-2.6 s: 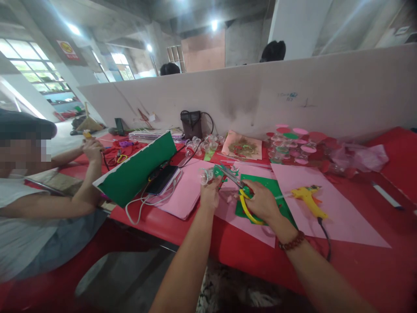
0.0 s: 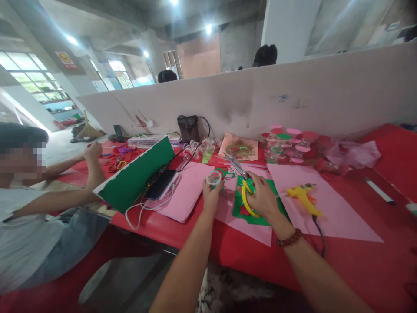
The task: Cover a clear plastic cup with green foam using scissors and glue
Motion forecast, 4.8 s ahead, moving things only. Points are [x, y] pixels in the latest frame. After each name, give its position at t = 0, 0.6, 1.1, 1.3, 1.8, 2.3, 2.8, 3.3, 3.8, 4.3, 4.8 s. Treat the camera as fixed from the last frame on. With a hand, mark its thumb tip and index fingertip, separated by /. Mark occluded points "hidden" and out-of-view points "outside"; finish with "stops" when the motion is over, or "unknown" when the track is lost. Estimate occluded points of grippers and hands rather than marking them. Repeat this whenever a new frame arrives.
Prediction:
clear plastic cup with green foam base: [214, 179] [219, 181] [223, 182] [226, 183] [232, 186] [230, 187] [231, 187] [230, 188] [231, 188] [229, 186] [228, 184]
scissors with yellow and red handles: [247, 182] [247, 185] [243, 192] stops
left hand: [223, 182]/[217, 177] [227, 185]/[224, 178] [228, 185]/[225, 177] [229, 187]/[228, 180] [232, 192]/[231, 182] [236, 191]/[233, 180] [231, 191]/[231, 180] [232, 191]/[232, 181] [235, 192]/[233, 182] [235, 188]/[231, 182] [235, 186]/[230, 179]
right hand: [242, 187]/[246, 174] [245, 191]/[252, 179] [244, 188]/[245, 185] [235, 191]/[235, 184] [235, 191]/[233, 191] [238, 189]/[233, 194] [237, 194]/[234, 197] [239, 193]/[236, 195] [239, 190]/[237, 194] stops

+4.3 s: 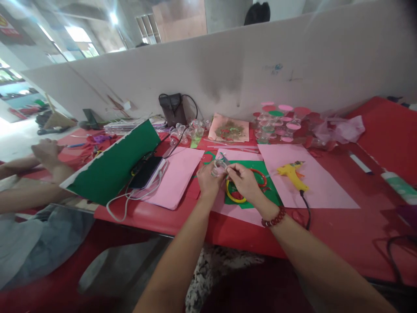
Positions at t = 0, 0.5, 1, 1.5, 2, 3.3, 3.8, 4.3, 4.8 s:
clear plastic cup with green foam base: [219, 170] [218, 167] [216, 167] [212, 164] [202, 164] [206, 165] [216, 168] [201, 164] [208, 166]
left hand: [225, 171]/[221, 165] [225, 169]/[220, 162] [225, 168]/[217, 161] [218, 167]/[215, 160] [211, 166]/[205, 160] [215, 167]/[211, 159] [223, 169]/[218, 161] [212, 165]/[205, 158] [217, 168]/[213, 159]
right hand: [228, 169]/[227, 174] [228, 169]/[228, 174] [240, 160]/[241, 167] [234, 177]/[236, 172] [239, 179]/[241, 167] [231, 181]/[232, 167] [235, 178]/[234, 165] [233, 181]/[232, 168] [236, 182]/[233, 168]

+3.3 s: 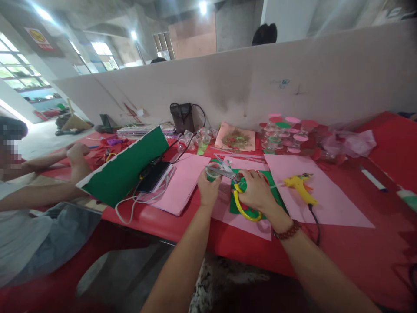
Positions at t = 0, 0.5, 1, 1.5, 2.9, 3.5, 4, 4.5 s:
clear plastic cup with green foam base: [212, 172] [222, 176] [208, 171] [215, 173] [218, 174] stops

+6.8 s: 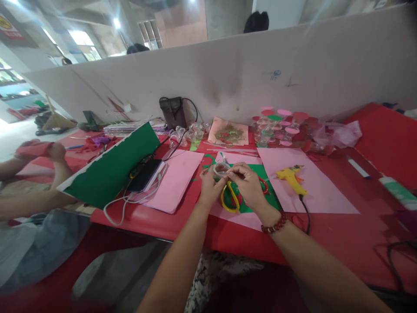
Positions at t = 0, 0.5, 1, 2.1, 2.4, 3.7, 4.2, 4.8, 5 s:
left hand: [229, 176]/[226, 170] [232, 174]/[227, 170] [233, 176]/[227, 170] [228, 177]/[225, 172] [229, 177]/[225, 172] [232, 180]/[228, 174] [230, 178]/[225, 170] [233, 182]/[229, 174] [234, 185]/[229, 175]
right hand: [229, 173]/[228, 176] [232, 169]/[232, 175] [235, 167]/[236, 172] [232, 177]/[225, 177] [232, 176]/[226, 177] [235, 169]/[231, 170] [237, 169]/[235, 169] [237, 165]/[238, 167] [245, 159]/[245, 163]

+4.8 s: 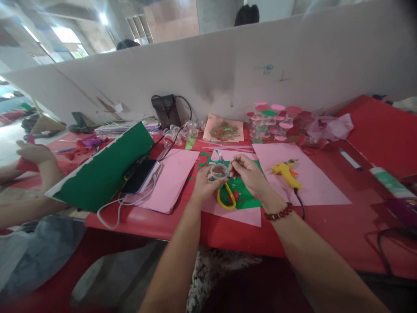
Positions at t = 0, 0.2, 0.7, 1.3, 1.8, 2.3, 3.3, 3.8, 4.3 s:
left hand: [229, 180]/[225, 171] [229, 182]/[224, 173] [226, 179]/[220, 167] [225, 175]/[219, 165] stops
right hand: [231, 162]/[233, 165] [239, 156]/[240, 159] [232, 164]/[229, 162] [225, 173]/[219, 175] [229, 170]/[223, 172] [231, 168]/[228, 169] [227, 172]/[225, 177] [228, 173]/[226, 177] [229, 169]/[227, 174]

